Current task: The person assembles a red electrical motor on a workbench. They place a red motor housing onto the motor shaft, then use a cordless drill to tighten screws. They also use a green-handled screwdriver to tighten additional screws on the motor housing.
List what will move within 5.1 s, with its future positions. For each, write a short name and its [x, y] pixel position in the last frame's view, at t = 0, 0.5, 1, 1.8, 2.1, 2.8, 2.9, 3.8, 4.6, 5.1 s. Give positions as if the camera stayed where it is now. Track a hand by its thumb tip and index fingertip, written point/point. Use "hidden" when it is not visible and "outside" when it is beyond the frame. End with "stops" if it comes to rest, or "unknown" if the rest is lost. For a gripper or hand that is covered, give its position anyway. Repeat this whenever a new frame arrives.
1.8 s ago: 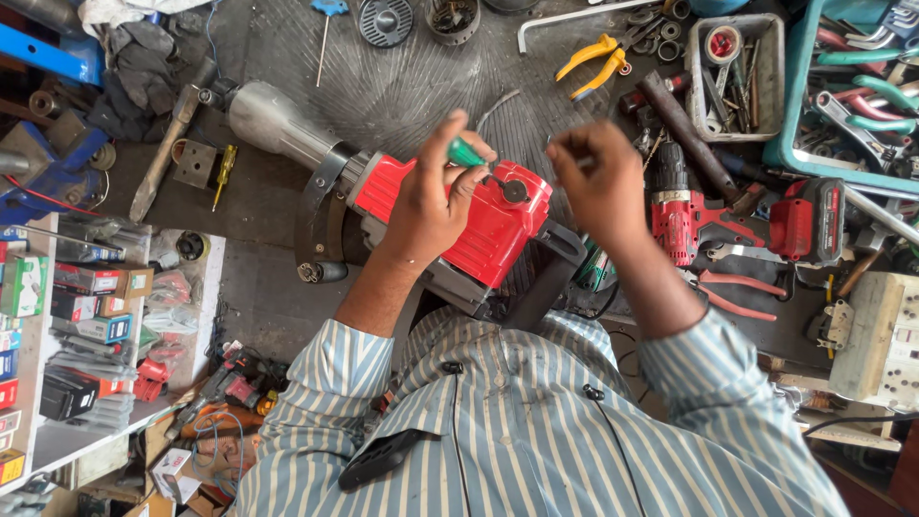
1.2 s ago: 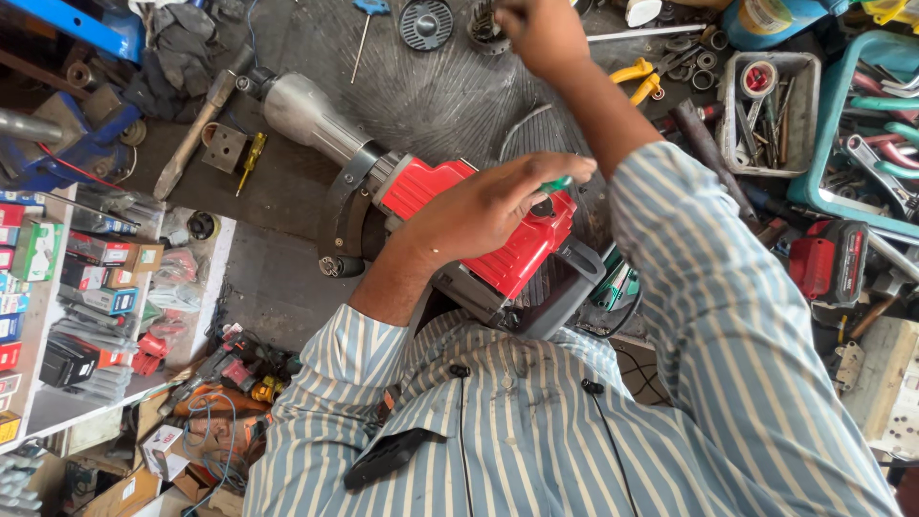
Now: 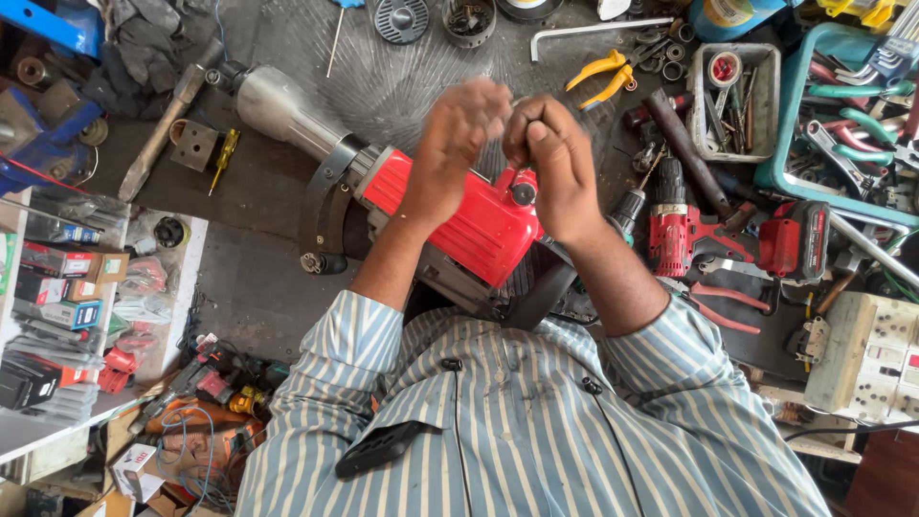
green-handled screwdriver: hidden [532, 136] [535, 141] [539, 149] [528, 151] [523, 149] [521, 149] [538, 158] [524, 140] [538, 146]
left hand: [486, 136]/[492, 104] [539, 101]/[560, 137] [501, 125]/[515, 75] [554, 167]/[561, 124] [569, 181]/[546, 119] [552, 173]/[557, 118] [544, 173]/[561, 116] [546, 169]/[567, 126] [551, 165]/[568, 116] [575, 195]/[586, 136]
right hand: [534, 124]/[520, 141] [532, 150]/[521, 124] [540, 125]/[522, 139] [535, 169]/[530, 147] [522, 173]/[533, 153] [523, 170]/[530, 158] [519, 167]/[522, 157] [512, 178]/[510, 171] [516, 169]/[531, 163] [523, 174]/[524, 156]

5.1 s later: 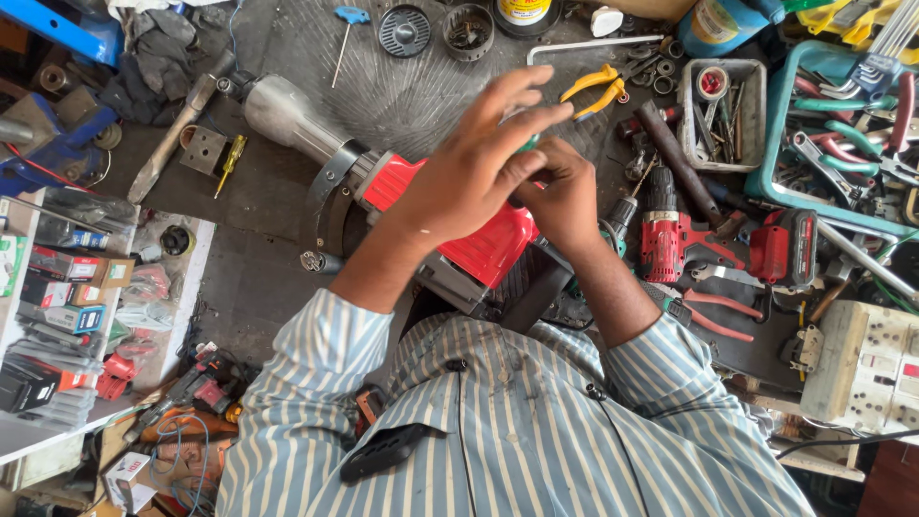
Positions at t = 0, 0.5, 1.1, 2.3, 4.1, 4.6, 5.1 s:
green-handled screwdriver: [526, 146] [521, 148] [512, 127] [511, 146] [578, 130] [596, 185] [597, 289]
small round black cap: [515, 196] [515, 196] [515, 196] [515, 196] [457, 59] hidden hidden
left hand: [558, 189]/[567, 132] [527, 159]/[552, 104] [540, 164]/[564, 112] [493, 166]/[501, 144] [460, 67]/[454, 62] unknown
right hand: [514, 176]/[515, 158] [511, 175]/[522, 149] [512, 176]/[511, 173] [512, 177]/[511, 165] [566, 169]/[556, 163] [570, 222]/[572, 224] [565, 300]/[561, 308]

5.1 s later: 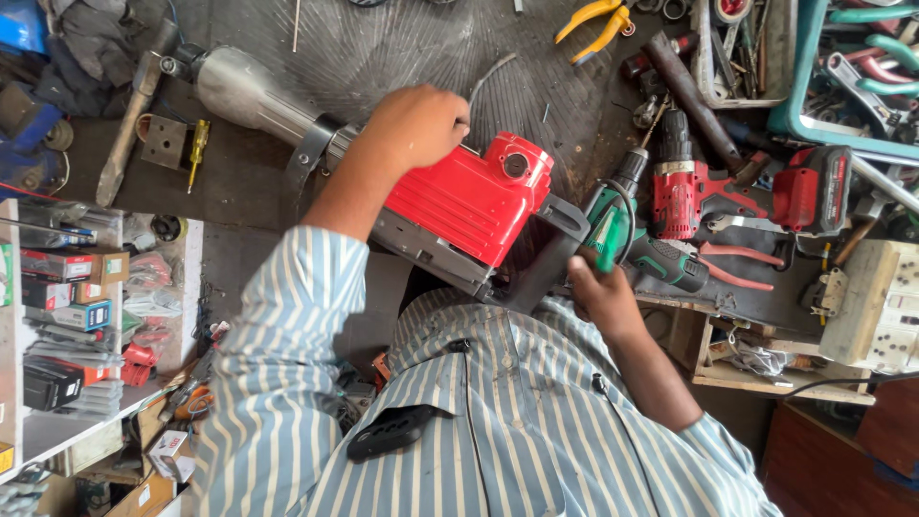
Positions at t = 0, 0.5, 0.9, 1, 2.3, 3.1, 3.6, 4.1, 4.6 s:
red demolition hammer: [424, 190] [414, 205] [407, 225] [405, 224] [432, 161] stops
green-handled screwdriver: [609, 250] [583, 265] [566, 297] [561, 303] [599, 192] [409, 248] [513, 264] [508, 266] [527, 252]
left hand: [462, 131]/[457, 128] [456, 125]/[463, 116] [448, 130]/[452, 115] [454, 131]/[448, 122] [435, 44]/[433, 30] [434, 281]/[416, 259] [515, 283]/[525, 246] [512, 282]/[523, 244] [526, 270]/[509, 256]
right hand: [575, 264]/[571, 273] [534, 290]/[540, 294] [522, 311]/[528, 309] [520, 303]/[525, 302] [595, 220]/[611, 230] [676, 257]/[659, 244] [614, 230]/[623, 218] [591, 250]/[604, 238] [546, 242]/[558, 237]

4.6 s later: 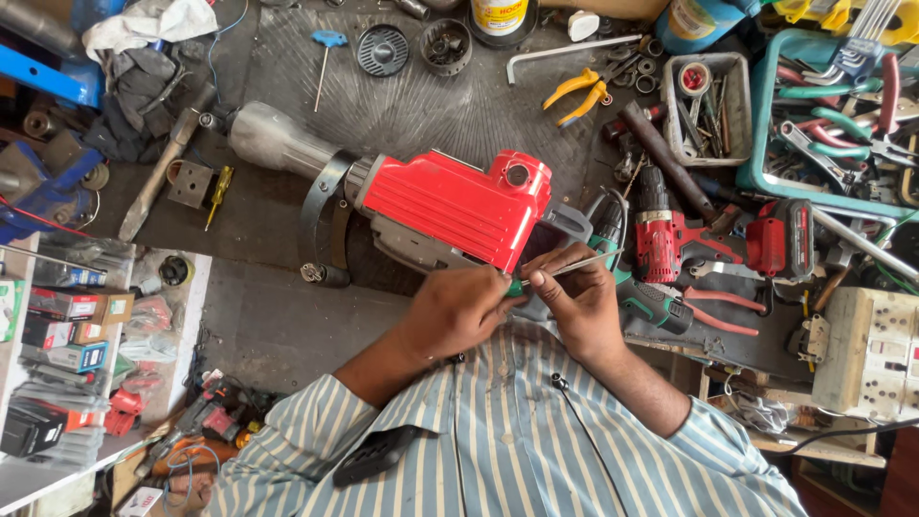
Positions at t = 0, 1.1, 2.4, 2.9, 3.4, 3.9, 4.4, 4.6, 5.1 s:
green-handled screwdriver: [517, 287] [517, 114] [539, 143] [531, 141] [532, 146] [531, 147] [532, 150] [530, 138] [523, 140]
left hand: [516, 304]/[500, 290] [547, 121]/[561, 70] [524, 166]/[521, 156] [509, 168]/[517, 163] [509, 169]/[515, 166] [510, 172]/[514, 168] [513, 176]/[518, 165] [515, 171]/[521, 160] [522, 169]/[518, 156]
right hand: [535, 279]/[546, 274] [525, 169]/[522, 158] [542, 109]/[529, 139] [532, 109]/[528, 144] [533, 118]/[529, 153] [532, 123]/[532, 155] [537, 128]/[549, 158] [535, 117]/[540, 148] [544, 113]/[529, 134]

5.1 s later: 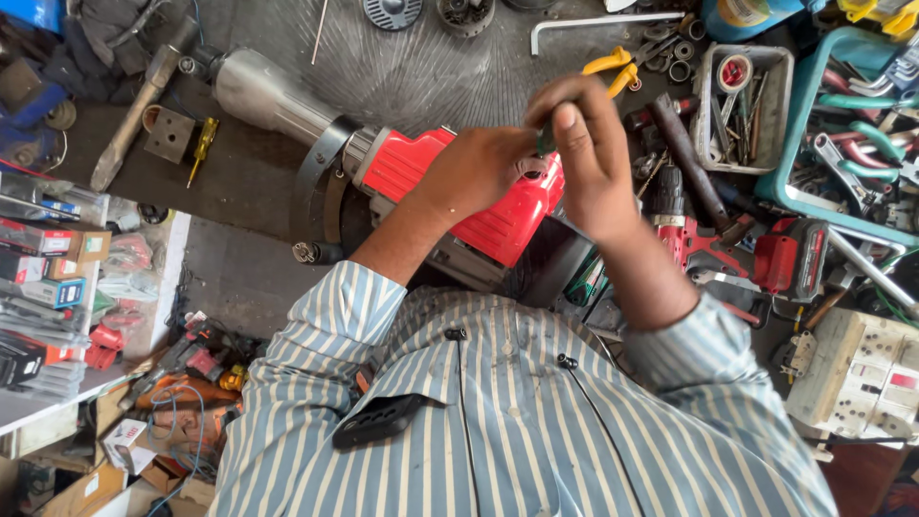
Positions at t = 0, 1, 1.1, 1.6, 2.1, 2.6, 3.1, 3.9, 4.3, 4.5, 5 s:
green-handled screwdriver: [546, 141] [556, 162] [558, 153] [552, 143] [566, 151] [539, 163] [558, 158] [589, 151] [688, 200] [612, 246] [616, 240]
left hand: [539, 167]/[535, 151] [530, 170]/[532, 159] [530, 170]/[534, 157] [520, 121]/[522, 75] [518, 119]/[531, 74] [502, 132]/[522, 86] [548, 148]/[573, 93] [528, 181]/[524, 148] [446, 107]/[449, 85] [437, 100]/[440, 83] [533, 173]/[519, 166]
right hand: [577, 122]/[556, 141] [560, 138]/[556, 166] [562, 143]/[563, 173] [578, 123]/[556, 134] [580, 129]/[568, 144] [539, 139]/[537, 173] [570, 113]/[545, 112] [616, 127]/[591, 136] [629, 190]/[649, 182] [588, 243]/[593, 218] [588, 233]/[598, 225]

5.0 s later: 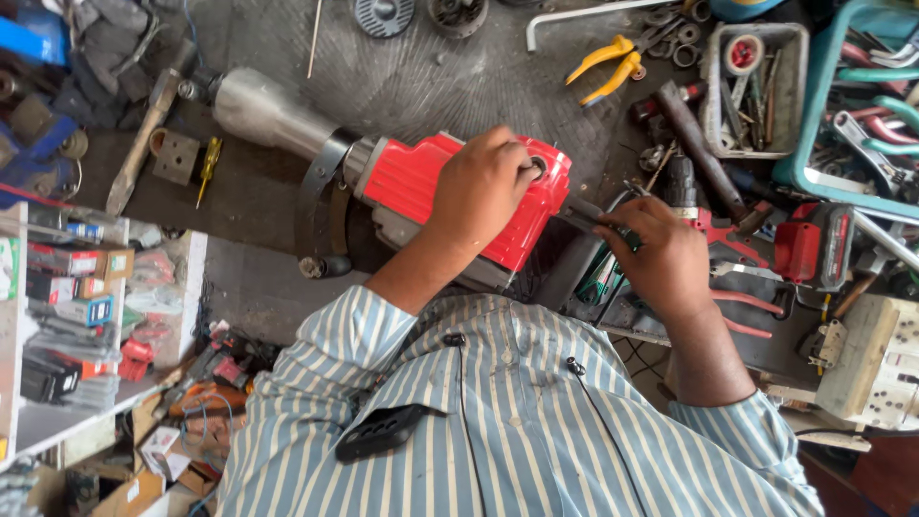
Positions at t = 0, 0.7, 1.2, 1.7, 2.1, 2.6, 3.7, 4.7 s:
red demolition hammer: [442, 200] [442, 200] [442, 200] [442, 200] [442, 200] [444, 201] [411, 195] [414, 240]
green-handled screwdriver: [626, 237] [620, 115] outside [729, 31] [478, 128] [298, 310] [215, 110] [257, 130]
left hand: [536, 173]/[521, 168] [436, 17]/[420, 18] [453, 55]/[434, 36] outside [444, 180]/[437, 130] [312, 289]/[308, 258] [249, 122]/[267, 137] [276, 157]/[318, 151]
right hand: [598, 232]/[607, 222] [580, 117]/[591, 102] [484, 4]/outside outside/[652, 0] [601, 191]/[686, 47] [613, 271]/[637, 247] [674, 263]/[645, 235] [563, 337]/[552, 329]

